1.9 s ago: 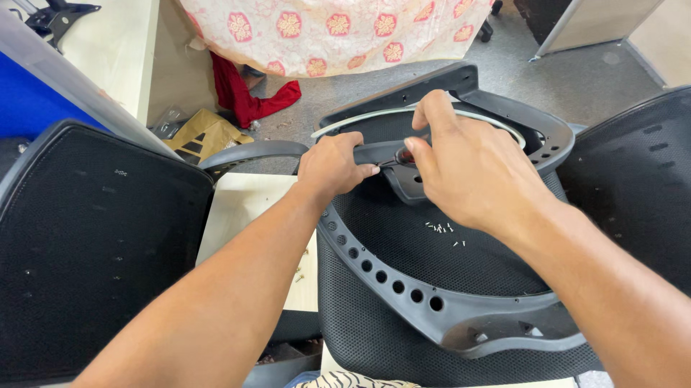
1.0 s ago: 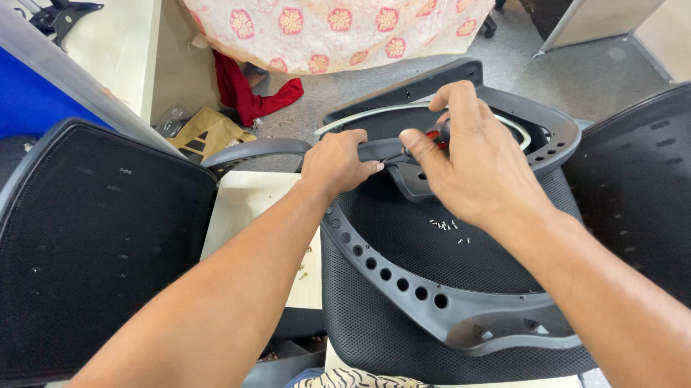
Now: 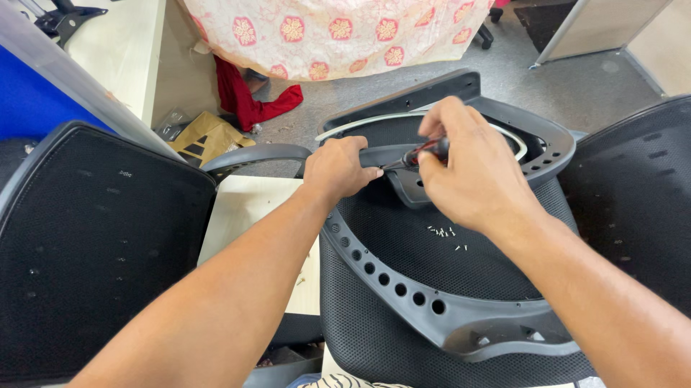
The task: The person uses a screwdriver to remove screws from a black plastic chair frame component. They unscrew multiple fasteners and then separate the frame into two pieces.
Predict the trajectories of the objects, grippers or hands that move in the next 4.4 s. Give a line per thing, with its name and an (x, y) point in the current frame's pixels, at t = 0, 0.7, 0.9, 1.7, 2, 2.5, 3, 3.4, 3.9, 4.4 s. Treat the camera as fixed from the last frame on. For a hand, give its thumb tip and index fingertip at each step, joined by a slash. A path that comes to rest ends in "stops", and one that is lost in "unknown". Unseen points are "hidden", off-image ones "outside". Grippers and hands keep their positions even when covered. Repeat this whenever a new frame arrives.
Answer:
red and black screwdriver: (425, 151) (470, 187) (472, 229) (404, 259) (371, 235) stops
black plastic chair frame with holes: (457, 307) (458, 309) (457, 309) (453, 321) stops
left hand: (379, 175)/(363, 148) (374, 181)/(362, 148) (368, 184)/(360, 152) (353, 184)/(361, 154) (346, 183)/(355, 153) (344, 188)/(347, 167) (347, 190)/(354, 163) (352, 190)/(355, 162) stops
right hand: (430, 153)/(435, 134) (479, 144)/(494, 140) (484, 198)/(492, 198) (418, 251)/(419, 246) (392, 193)/(383, 188) (380, 184)/(372, 183) (385, 179)/(371, 182) (382, 182)/(377, 181) (379, 185)/(373, 185) (383, 180)/(374, 182)

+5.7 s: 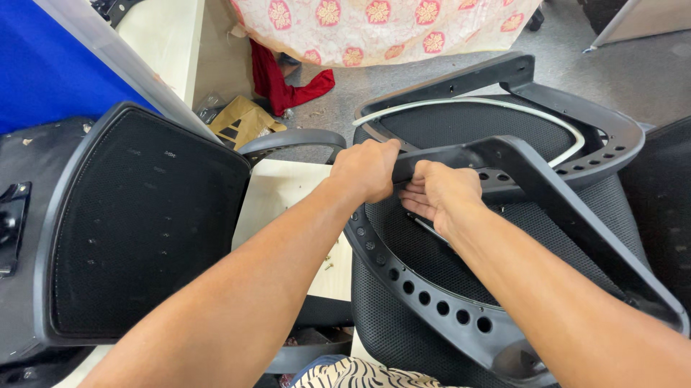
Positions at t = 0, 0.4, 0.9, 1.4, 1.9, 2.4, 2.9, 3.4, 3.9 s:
red and black screwdriver: (423, 226) (423, 226) (423, 226) (423, 226) (423, 226) (423, 226) (522, 303) (618, 292) (669, 179)
small silver screw: hidden hidden hidden (421, 175) (513, 235) (506, 245) hidden hidden hidden
left hand: (383, 184)/(389, 155) (381, 182)/(389, 157) (379, 183)/(385, 163) (381, 185)/(388, 162) (380, 178)/(389, 156) (398, 193)/(400, 152) (415, 190)/(405, 158) (453, 182)/(443, 147) (455, 174)/(445, 157)
right hand: (415, 171)/(409, 178) (412, 178)/(422, 180) (417, 185)/(421, 182) (431, 177)/(431, 173) (521, 241)/(522, 235) (504, 237)/(508, 235) (480, 288)/(496, 273) (523, 260)/(529, 245) (579, 161)/(586, 159)

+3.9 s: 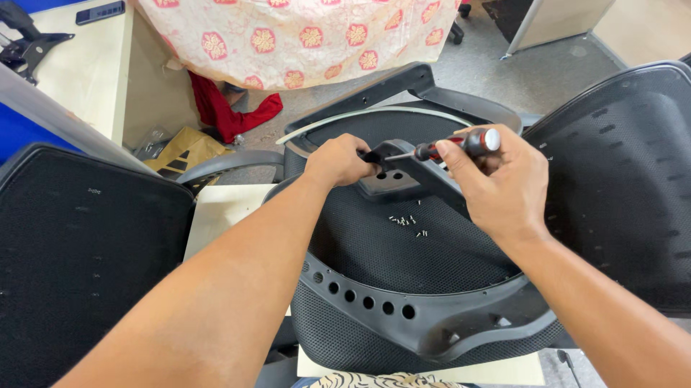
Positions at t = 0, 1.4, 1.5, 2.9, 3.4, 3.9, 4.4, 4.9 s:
red and black screwdriver: (441, 150) (425, 177) (426, 176) (422, 144) (417, 137) (416, 139) (418, 152) (409, 153)
left hand: (375, 175)/(368, 161) (367, 184)/(364, 156) (367, 184)/(365, 155) (355, 189)/(363, 155) stops
right hand: (444, 149)/(453, 146) (421, 186)/(436, 167) (421, 188)/(434, 167) (416, 152)/(424, 140) (429, 132)/(426, 105) (426, 126)/(422, 99) (430, 117)/(432, 92) (420, 131)/(435, 113)

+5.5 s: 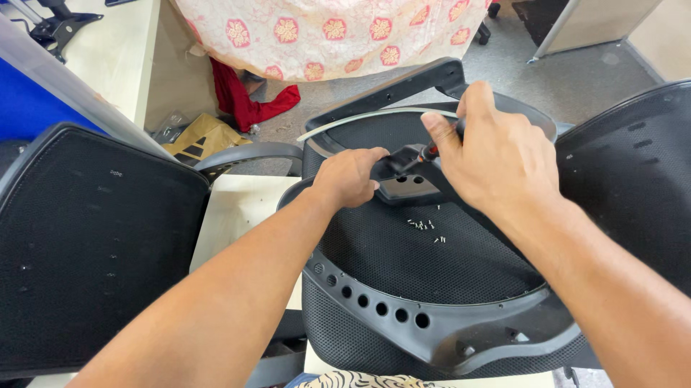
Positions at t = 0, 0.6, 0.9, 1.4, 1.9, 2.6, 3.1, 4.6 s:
red and black screwdriver: (430, 152) (429, 154) (428, 155) (435, 152) (443, 146) (446, 153) (450, 153) (444, 159)
left hand: (372, 188)/(383, 155) (373, 188)/(385, 153) (375, 188)/(385, 153) (376, 188)/(386, 152) (375, 187)/(387, 153) (377, 187)/(385, 153) (376, 186)/(386, 152) (390, 183)/(386, 159)
right hand: (435, 127)/(470, 120) (433, 136)/(444, 125) (429, 127)/(465, 119) (431, 158)/(435, 138) (452, 145)/(449, 126) (457, 142)/(466, 127) (452, 155)/(455, 135) (456, 155)/(461, 135)

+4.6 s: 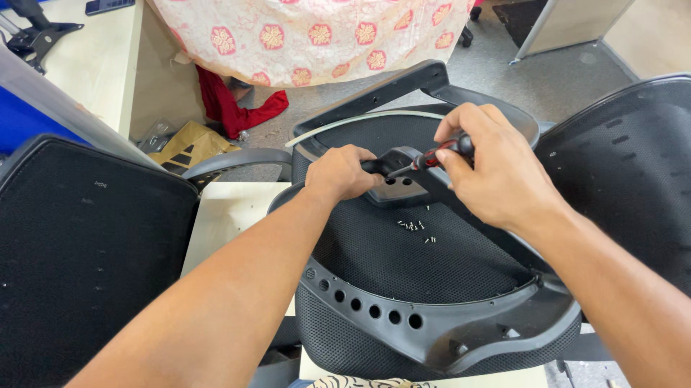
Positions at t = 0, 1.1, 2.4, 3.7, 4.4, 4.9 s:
red and black screwdriver: (432, 158) (437, 160) (425, 164) (453, 226) (459, 238) (466, 234)
left hand: (381, 184)/(376, 160) (381, 185)/(376, 158) (375, 184)/(378, 163) (381, 180)/(384, 169) (384, 179)/(387, 175) (383, 183)/(381, 173)
right hand: (444, 155)/(448, 135) (446, 148)/(454, 132) (434, 141)/(442, 141) (475, 210)/(480, 207) (483, 230)/(481, 226) (494, 223)/(493, 220)

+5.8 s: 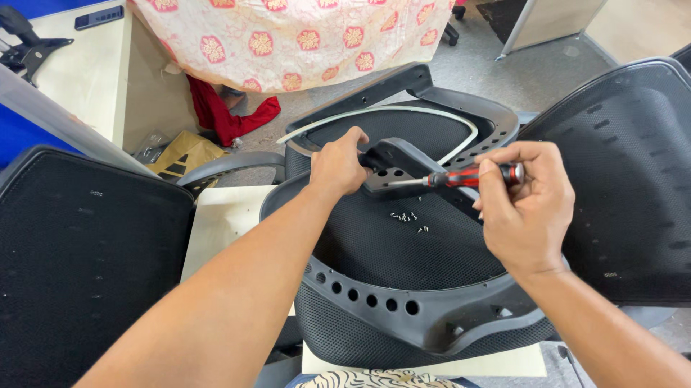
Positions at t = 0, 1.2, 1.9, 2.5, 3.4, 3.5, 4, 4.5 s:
red and black screwdriver: (459, 178) (433, 160) (439, 162) (440, 162) (431, 158) stops
left hand: (368, 174)/(362, 144) (369, 174)/(367, 156) stops
right hand: (487, 166)/(500, 160) (452, 146)/(463, 139) (461, 147)/(473, 142) (461, 145)/(475, 141) (451, 144)/(463, 139) stops

